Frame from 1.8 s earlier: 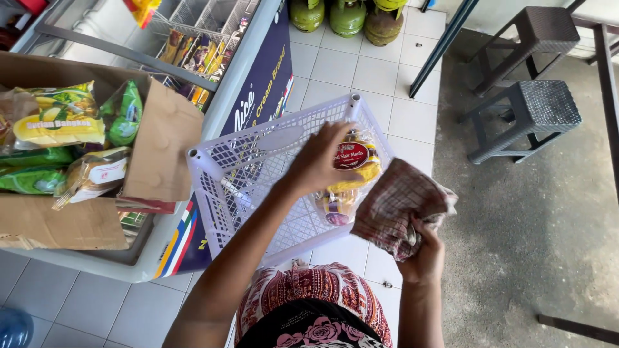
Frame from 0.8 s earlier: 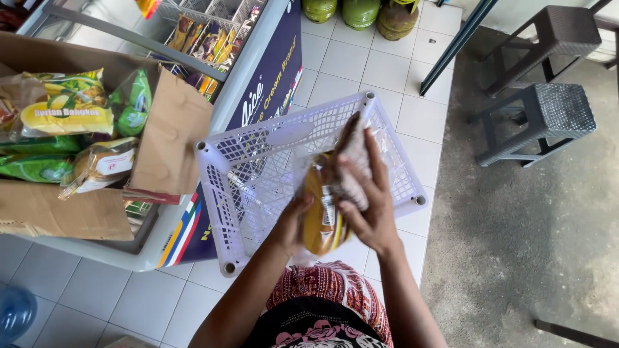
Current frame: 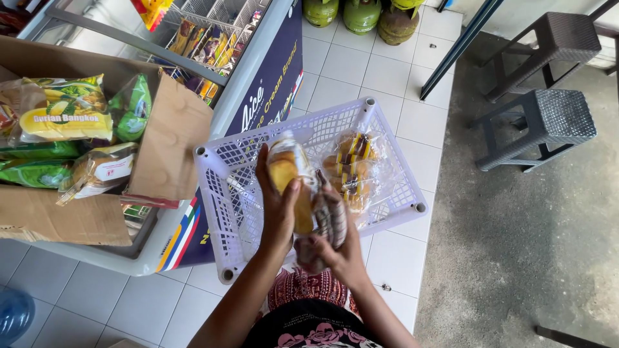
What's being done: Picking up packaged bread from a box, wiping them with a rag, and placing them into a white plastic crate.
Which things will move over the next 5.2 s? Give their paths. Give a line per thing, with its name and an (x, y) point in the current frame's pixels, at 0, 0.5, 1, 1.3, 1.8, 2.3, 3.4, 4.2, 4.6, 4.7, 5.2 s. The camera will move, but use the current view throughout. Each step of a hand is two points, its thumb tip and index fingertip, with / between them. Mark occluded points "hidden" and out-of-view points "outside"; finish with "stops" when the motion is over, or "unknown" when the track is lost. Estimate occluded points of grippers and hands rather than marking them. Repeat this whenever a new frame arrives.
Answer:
checkered rag: (326, 220) (354, 207) (336, 165) (295, 213) (319, 201) (351, 193) (384, 213) (386, 215) (374, 213) (377, 211) (420, 211)
packaged bread with red label: (290, 182) (296, 198) (307, 205) (272, 171) (265, 174) (252, 147) (262, 162) (248, 156) (236, 163) stops
left hand: (291, 179)/(264, 148) (279, 196)/(292, 171) (300, 199)/(303, 172) (246, 178)/(275, 162) (227, 179)/(245, 159) (270, 178)/(239, 141) (254, 176)/(263, 142) (243, 158)/(236, 140) (227, 155)/(228, 148) (228, 155)/(230, 146) (313, 177)/(326, 166)
right hand: (307, 243)/(325, 191) (343, 222)/(351, 190) (310, 203)/(320, 158) (272, 246)/(272, 213) (302, 220)/(330, 178) (331, 206)/(353, 174) (374, 221)/(397, 194) (375, 222)/(397, 196) (365, 219)/(384, 192) (367, 218)/(387, 191) (408, 217)/(441, 192)

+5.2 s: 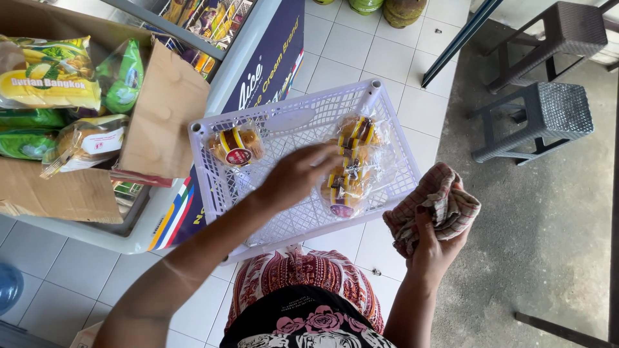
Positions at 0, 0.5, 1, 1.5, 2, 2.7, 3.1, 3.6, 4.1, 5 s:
checkered rag: (432, 208) (425, 216) (372, 180) (371, 195) (365, 196) (341, 187) (361, 199) (381, 212) (337, 224) (380, 200)
packaged bread with red label: (342, 194) (344, 195) (343, 191) (336, 178) (344, 179) (368, 170) (339, 160) (343, 183) (330, 161) (344, 187)
left hand: (322, 165)/(337, 155) (325, 191)/(327, 181) (330, 178)/(327, 173) (327, 157)/(318, 157) (342, 161)/(329, 163) (315, 183)/(310, 188) (304, 195)/(302, 200) (294, 182)/(291, 185) (310, 203)/(302, 147) (323, 218)/(319, 161)
right hand: (419, 214)/(456, 190) (414, 222)/(448, 201) (350, 196)/(378, 167) (369, 202)/(369, 191) (363, 206)/(368, 192) (325, 211)/(349, 179) (336, 216)/(352, 179) (387, 203)/(383, 178) (318, 236)/(336, 211) (373, 199)/(376, 182)

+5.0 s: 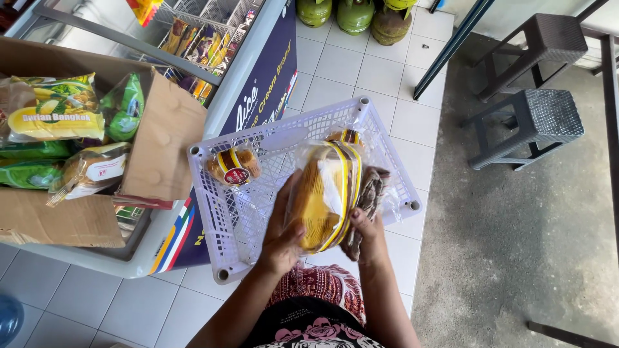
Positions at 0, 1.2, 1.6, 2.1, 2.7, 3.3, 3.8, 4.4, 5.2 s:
checkered rag: (366, 208) (339, 206) (376, 196) (357, 211) (316, 200) (379, 198) (408, 199) (429, 202) (391, 164)
packaged bread with red label: (327, 198) (281, 189) (298, 191) (289, 185) (254, 206) (229, 187) (234, 183) (242, 182) (242, 182)
packaged bread with red label: (325, 180) (325, 180) (325, 180) (325, 180) (325, 180) (325, 180) (325, 180) (338, 178) (348, 193)
left hand: (305, 228)/(300, 174) (279, 235)/(289, 211) (246, 221)/(258, 165) (271, 203)/(248, 167) (264, 216)/(260, 190) (244, 196)/(232, 173) (264, 186)/(254, 154) (331, 181)/(335, 168) (337, 217)/(316, 179)
right hand: (358, 208)/(361, 192) (331, 215)/(338, 194) (351, 208)/(362, 171) (341, 211)/(346, 185) (311, 216)/(308, 186) (362, 206)/(380, 176) (390, 201)/(414, 178) (410, 203)/(437, 184) (375, 178)/(382, 150)

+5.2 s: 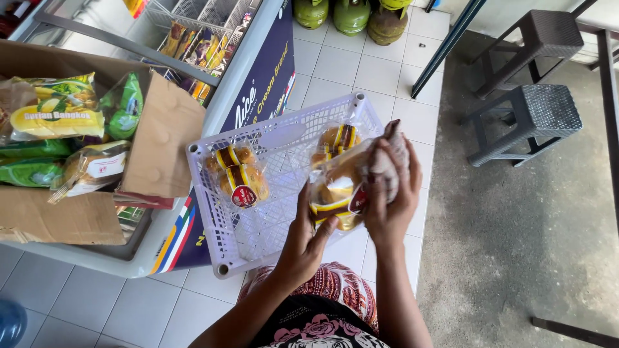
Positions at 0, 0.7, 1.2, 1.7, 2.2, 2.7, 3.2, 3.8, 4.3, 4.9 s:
checkered rag: (385, 162) (332, 203) (400, 211) (366, 183) (376, 175) (334, 225) (334, 221) (376, 192) (393, 197) (411, 199)
packaged bread with red label: (340, 191) (347, 165) (347, 181) (327, 198) (323, 200) (309, 190) (279, 198) (236, 207) (240, 209) (254, 206)
left hand: (332, 216)/(311, 178) (302, 220)/(313, 192) (296, 189)/(276, 158) (308, 227)/(308, 172) (302, 230)/(301, 178) (318, 249)/(296, 173) (239, 226)/(242, 188) (240, 213)/(231, 184) (236, 211)/(239, 193) (287, 192)/(289, 160)
right hand: (369, 176)/(376, 148) (320, 223)/(326, 194) (371, 213)/(398, 186) (354, 210)/(354, 176) (360, 200)/(362, 178) (323, 240)/(339, 202) (319, 224)/(327, 192) (352, 202)/(381, 167) (371, 205)/(405, 173) (389, 203)/(428, 175)

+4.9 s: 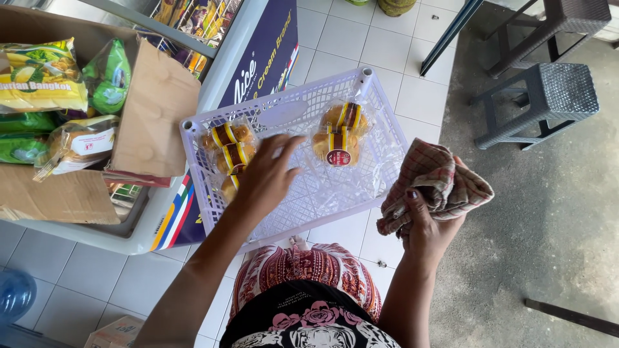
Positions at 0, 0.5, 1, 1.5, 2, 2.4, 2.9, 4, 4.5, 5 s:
checkered rag: (433, 187) (453, 194) (356, 170) (352, 171) (350, 187) (413, 197) (345, 205) (366, 202) (408, 196) (394, 171)
packaged bread with red label: (336, 147) (346, 151) (356, 122) (364, 137) (379, 138) (384, 175) (379, 155) (375, 173) (358, 184) (373, 186)
left hand: (300, 172)/(303, 139) (337, 144)/(343, 125) (330, 153)/(320, 125) (319, 181)/(318, 146) (320, 188)/(331, 162) (322, 182)/(333, 145) (319, 205)/(319, 141) (337, 221)/(328, 163) (312, 176)/(297, 147) (331, 216)/(337, 154)
right hand: (409, 190)/(454, 161) (427, 200)/(473, 172) (340, 190)/(376, 151) (337, 181)/(345, 148) (339, 198)/(347, 166) (412, 182)/(419, 153) (319, 224)/(336, 198) (354, 226)/(362, 189) (383, 209)/(398, 169) (365, 198)/(380, 153)

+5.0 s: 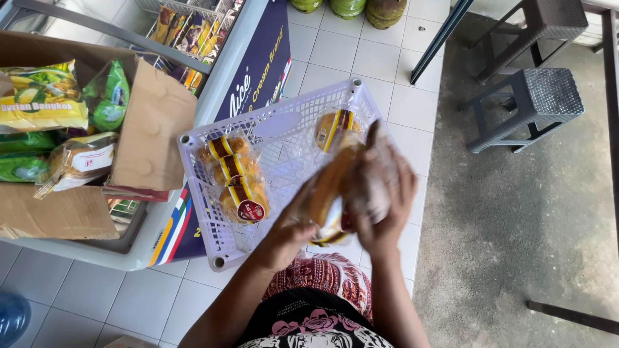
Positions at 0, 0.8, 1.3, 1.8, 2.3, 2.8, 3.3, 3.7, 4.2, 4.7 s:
checkered rag: (370, 182) (377, 194) (354, 189) (416, 202) (454, 217) (428, 201) (343, 180) (350, 175) (408, 187) (339, 219)
packaged bread with red label: (334, 193) (317, 191) (234, 223) (243, 218) (269, 224) stops
packaged bread with red label: (337, 130) (337, 130) (337, 130) (337, 130) (340, 131) (344, 144) (357, 144) (326, 154) (347, 190) (326, 160)
left hand: (312, 226)/(319, 168) (284, 231)/(258, 152) (246, 233)/(249, 204) (261, 219)/(261, 188) (339, 130)/(344, 111) (337, 157)/(335, 123) (320, 173)/(306, 136) (312, 194)/(293, 157) (305, 200)/(310, 153) (283, 176)/(297, 149)
right hand: (344, 208)/(357, 165) (351, 204)/(364, 173) (326, 209)/(348, 174) (399, 213)/(435, 185) (444, 222)/(484, 205) (410, 205)/(444, 185) (305, 210)/(320, 167) (324, 195)/(338, 158) (395, 188)/(407, 148) (319, 219)/(335, 205)

